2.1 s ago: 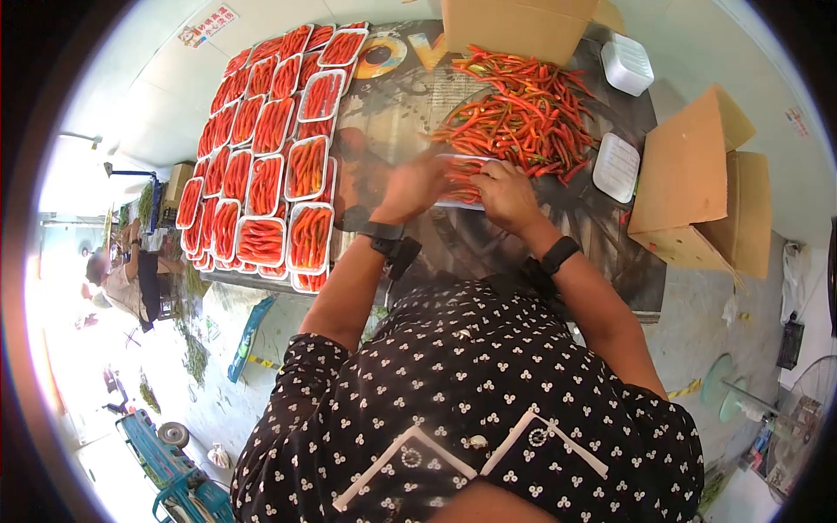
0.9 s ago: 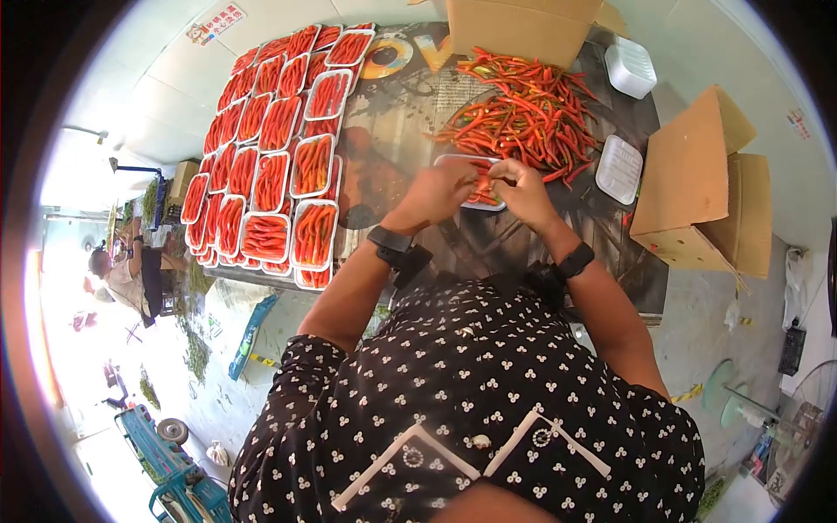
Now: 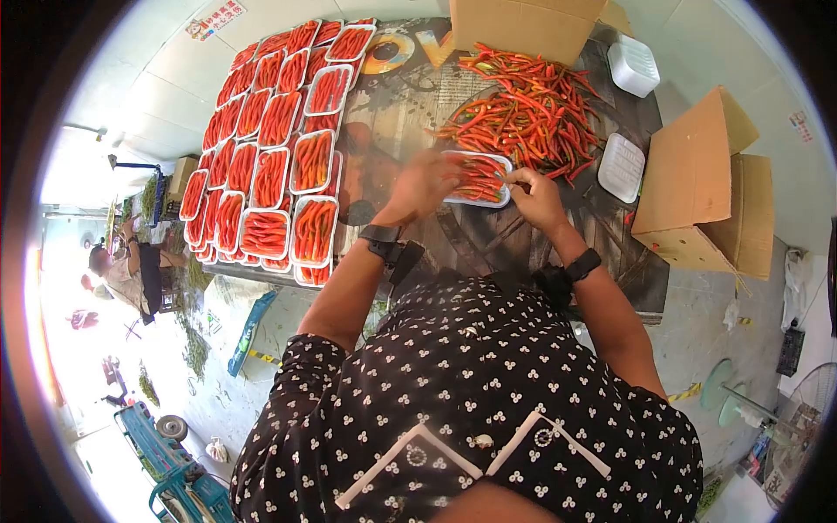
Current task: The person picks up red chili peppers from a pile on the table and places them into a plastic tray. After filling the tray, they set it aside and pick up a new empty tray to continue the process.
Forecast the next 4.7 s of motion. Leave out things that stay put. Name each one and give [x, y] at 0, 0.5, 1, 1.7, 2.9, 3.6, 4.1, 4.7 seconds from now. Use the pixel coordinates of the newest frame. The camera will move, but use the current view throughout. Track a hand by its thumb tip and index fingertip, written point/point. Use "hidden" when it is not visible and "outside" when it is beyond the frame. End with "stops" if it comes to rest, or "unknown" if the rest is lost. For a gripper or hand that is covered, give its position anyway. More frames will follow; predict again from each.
red chili pepper: hidden [560, 172] [556, 174] [556, 174] [497, 182] [474, 184] hidden hidden
right hand: [511, 185]/[508, 178] [523, 186]/[521, 178] [560, 183]/[557, 176] [577, 174]/[584, 166] [514, 187]/[515, 180] [488, 188]/[490, 184] stops

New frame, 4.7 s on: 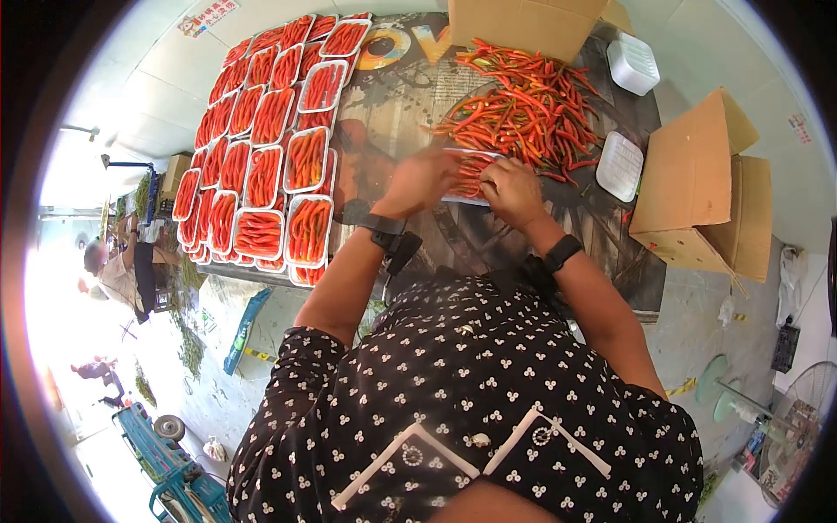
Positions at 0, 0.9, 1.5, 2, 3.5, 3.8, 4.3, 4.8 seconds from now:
red chili pepper: hidden hidden hidden [535, 163] [474, 172] [476, 189] [466, 190] hidden
right hand: [486, 184]/[487, 180] [487, 183]/[490, 180] [488, 180]/[489, 179] [536, 168]/[535, 163] [483, 175]/[481, 167] [501, 186]/[497, 180] [484, 188]/[474, 178] [477, 189]/[465, 182]

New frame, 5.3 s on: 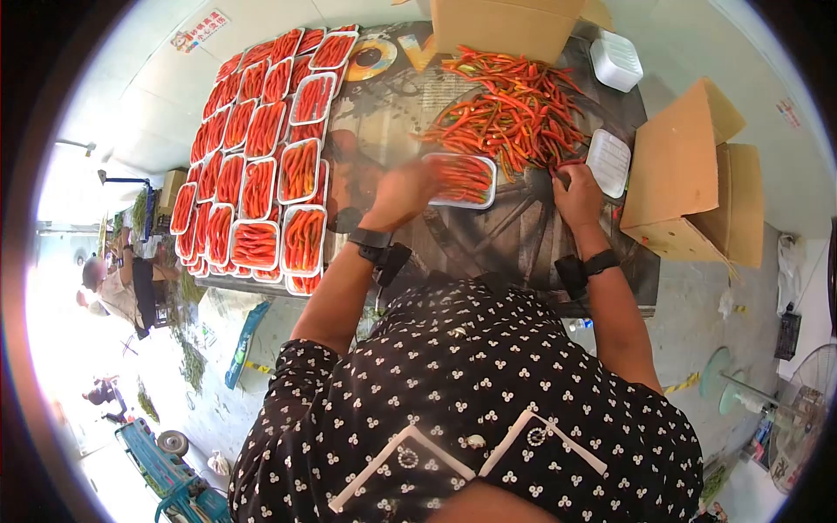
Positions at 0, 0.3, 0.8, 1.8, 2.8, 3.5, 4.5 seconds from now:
curved red chili pepper: [556, 173] [540, 179] [472, 175] [457, 185] hidden hidden hidden
left hand: [438, 185]/[433, 179] [440, 180]/[434, 175] [469, 177]/[471, 169] [438, 187]/[435, 178] [450, 185]/[448, 184] [448, 182]/[447, 178] [469, 185]/[476, 173]
right hand: [558, 176]/[561, 171] [547, 191]/[550, 188] [471, 185]/[468, 178] [478, 196]/[476, 189] [482, 190]/[481, 188] [497, 183]/[495, 179] [488, 186]/[480, 158]

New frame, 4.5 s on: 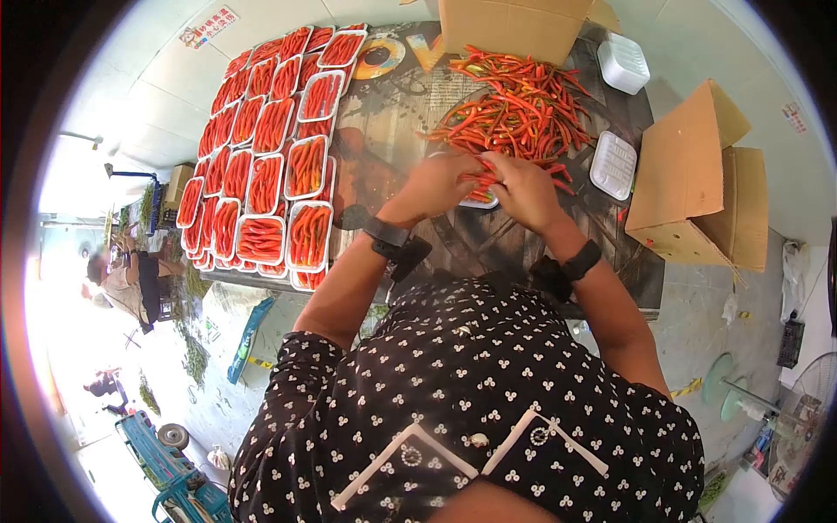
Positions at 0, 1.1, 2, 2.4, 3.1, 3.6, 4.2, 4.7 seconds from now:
red chili pepper: [487, 170] [465, 190] [457, 191] hidden hidden hidden hidden hidden
red chili pepper: [562, 186] [560, 209] [560, 209] [560, 209] [544, 200] [465, 195] stops
left hand: [475, 183]/[482, 172] [426, 189]/[427, 185] [434, 187]/[432, 183] [434, 185]/[433, 182] [447, 189]/[449, 181] [437, 194]/[443, 184] [441, 195]/[441, 188] [445, 191]/[442, 186]
right hand: [493, 185]/[486, 157] [492, 201]/[488, 189] [479, 199]/[472, 190] [490, 199]/[484, 187] [558, 207]/[558, 199] [486, 204]/[486, 194] [479, 205]/[477, 198] [488, 197]/[488, 193]

